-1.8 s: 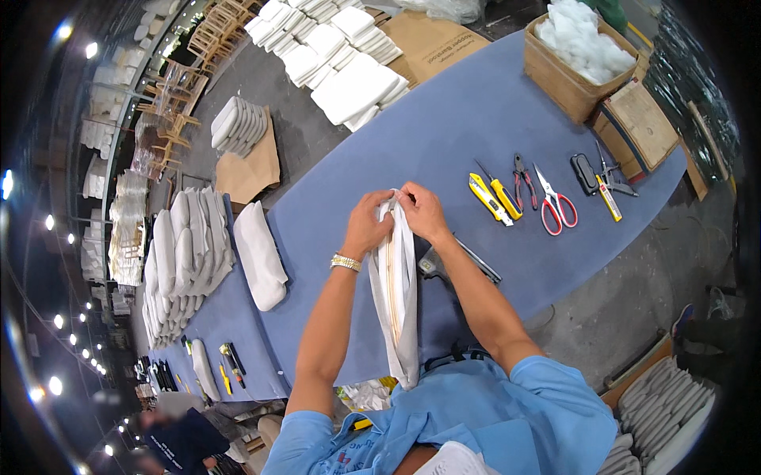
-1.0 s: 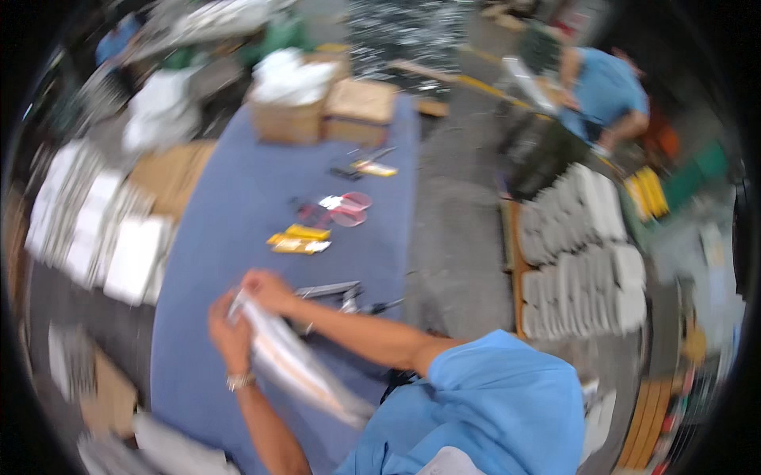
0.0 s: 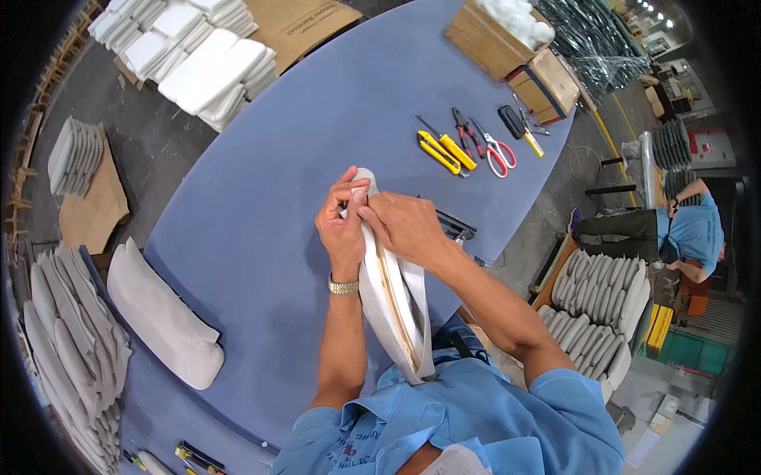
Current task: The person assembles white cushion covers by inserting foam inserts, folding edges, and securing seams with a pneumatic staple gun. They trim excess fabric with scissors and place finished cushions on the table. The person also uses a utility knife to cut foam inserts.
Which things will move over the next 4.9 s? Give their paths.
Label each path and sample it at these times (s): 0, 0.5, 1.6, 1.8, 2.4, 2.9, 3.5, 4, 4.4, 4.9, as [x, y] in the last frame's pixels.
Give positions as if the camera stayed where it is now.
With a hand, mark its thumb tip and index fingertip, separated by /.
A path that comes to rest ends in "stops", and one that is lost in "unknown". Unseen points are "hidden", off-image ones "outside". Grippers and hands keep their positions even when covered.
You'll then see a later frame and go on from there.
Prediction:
light grey fabric-covered cushion panel: [392, 291] [374, 288] [362, 269] [361, 270] [358, 267] [338, 261] [344, 268] [363, 279] [349, 339] [411, 347]
silver pneumatic staple gun: [452, 230] [452, 230] [440, 217] [434, 205] [403, 190] [393, 190] [367, 188] [435, 207] [443, 229] [443, 229]
left hand: [359, 189]/[365, 195] [345, 215]/[350, 220] [351, 201]/[340, 164] [355, 203]/[340, 165] [353, 211]/[335, 163] [350, 222]/[326, 164] [340, 218]/[310, 164] [342, 165]/[310, 170] [322, 304]/[250, 275] [444, 338]/[374, 358]
right hand: [361, 210]/[374, 212] [352, 237]/[372, 240] [428, 244]/[412, 208] [426, 225]/[414, 178] [404, 214]/[361, 171] [378, 214]/[344, 171] [374, 211]/[331, 176] [425, 227]/[419, 201] [450, 197]/[441, 178] [391, 321]/[374, 303]

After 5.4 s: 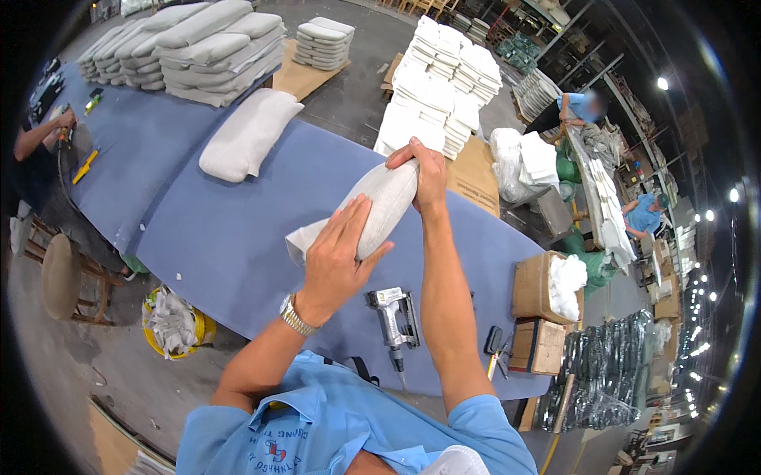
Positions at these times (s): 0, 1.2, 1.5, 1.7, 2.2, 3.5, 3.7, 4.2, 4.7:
light grey fabric-covered cushion panel: [375, 211] [288, 249] [263, 280] [267, 307] [302, 331] [307, 342] [308, 335] [312, 344] [301, 332]
left hand: [390, 246]/[366, 201] [284, 274]/[248, 219] [217, 337]/[196, 299] [214, 365]/[200, 328] [230, 360]/[228, 337] [268, 292]/[260, 315] [268, 292]/[260, 311] [286, 285]/[278, 297] [288, 279]/[277, 291]
right hand: [414, 139]/[391, 164] [296, 196]/[278, 205] [320, 222]/[309, 230] [348, 253]/[338, 256] [363, 276]/[363, 267] [269, 297]/[290, 301] [270, 297]/[289, 296] [297, 283]/[312, 286] [307, 245]/[314, 251]

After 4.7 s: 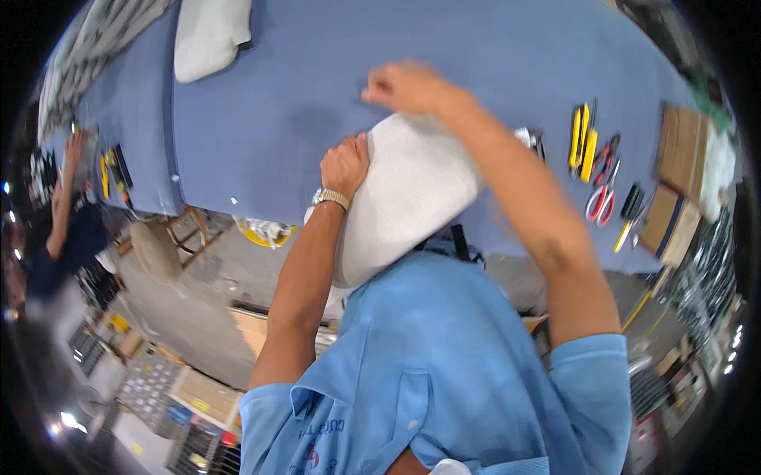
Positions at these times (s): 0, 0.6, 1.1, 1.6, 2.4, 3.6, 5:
light grey fabric-covered cushion panel: [398, 196] [363, 186] [380, 193] [407, 138] [363, 198] [356, 171] [368, 177]
left hand: [362, 134]/[354, 150] [356, 124]/[346, 120] [423, 128]/[407, 93] [446, 168]/[422, 133] [308, 274]/[277, 250] [281, 256]/[275, 217] [428, 119]/[394, 81]
right hand: [365, 92]/[382, 91] [481, 67]/[435, 107] [421, 112]/[417, 92] [435, 112]/[444, 131] [495, 92]/[486, 111] [493, 176]/[493, 117] [399, 121]/[421, 64]

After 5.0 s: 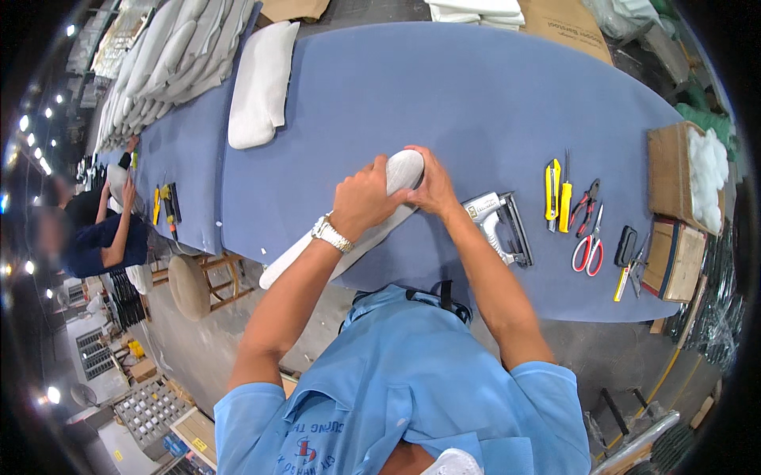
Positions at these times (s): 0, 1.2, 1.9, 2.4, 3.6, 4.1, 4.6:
light grey fabric-covered cushion panel: [363, 237] [281, 283] [290, 264] [274, 293] [269, 284] [277, 290] [282, 289]
left hand: [406, 191]/[382, 162] [259, 253]/[234, 225] [258, 251]/[245, 230] [276, 317]/[240, 280] [286, 286]/[251, 250] [257, 323]/[228, 277] [215, 335]/[190, 288]
right hand: [390, 194]/[406, 147] [234, 184]/[242, 193] [257, 229]/[270, 187] [263, 295]/[261, 260] [255, 265]/[251, 238] [326, 240]/[311, 226] [384, 240]/[383, 226]

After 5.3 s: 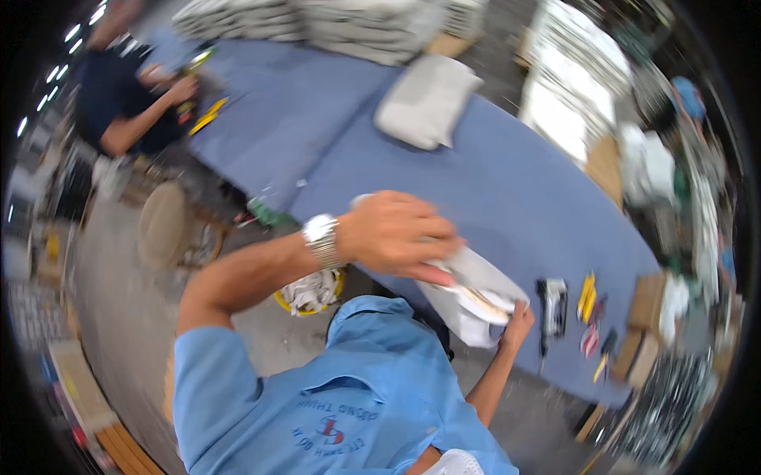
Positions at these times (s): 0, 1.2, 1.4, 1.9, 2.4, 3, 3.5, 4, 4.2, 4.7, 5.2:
light grey fabric-covered cushion panel: [458, 285] [479, 287] [486, 293] [473, 302] [507, 286] [502, 275] [564, 238] [534, 244] [503, 252] [553, 254] [562, 251]
red and white handled scissors: [590, 340] [590, 340] [590, 340] [590, 340] [590, 340] [590, 340] [590, 340] [590, 340] [590, 340] [590, 340] [597, 321]
left hand: [440, 280]/[454, 242] [408, 292]/[427, 262] [454, 294]/[479, 267] [530, 282]/[538, 275] [541, 235]/[530, 243] [499, 226]/[495, 222] [548, 219]/[546, 209] [544, 242]/[547, 231] [534, 175]/[526, 153] [553, 203]/[567, 160] [552, 220]/[566, 159]
right hand: [518, 299]/[511, 296] [533, 281]/[546, 276] [532, 289]/[543, 284] [529, 292]/[537, 290] [551, 263]/[555, 252] [568, 320]/[570, 317] [582, 332]/[590, 329] [541, 237]/[538, 227] [531, 246]/[522, 245] [583, 315]/[589, 308] [591, 318]/[603, 305]

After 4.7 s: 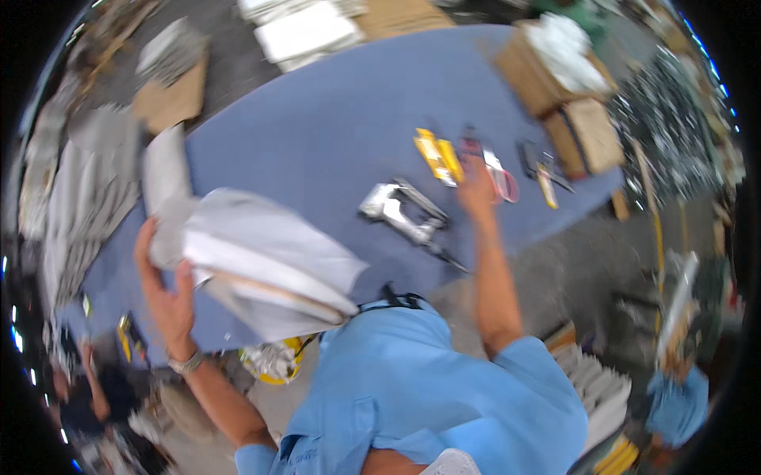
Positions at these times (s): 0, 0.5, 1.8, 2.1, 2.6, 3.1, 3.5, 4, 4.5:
light grey fabric-covered cushion panel: [256, 261] [237, 270] [246, 260] [246, 263] [245, 268] [239, 270] [239, 276] [242, 281] [245, 292]
red and white handled scissors: [499, 178] [475, 176] [271, 273] [274, 274] [271, 284] [263, 296] [267, 297] [284, 300] [266, 267]
left hand: [186, 258]/[154, 219] [200, 268]/[151, 224] [197, 251]/[155, 211] [205, 260]/[160, 216] [203, 268]/[159, 225] [197, 281]/[154, 241] [199, 291]/[153, 250] [228, 285]/[146, 248] [218, 298]/[158, 252]
right hand: [462, 177]/[464, 162] [459, 184]/[465, 153] [265, 299]/[278, 261] [265, 301]/[278, 262] [264, 306]/[271, 266] [260, 322]/[262, 280] [266, 326]/[266, 290] [290, 327]/[287, 296] [255, 288]/[241, 240]

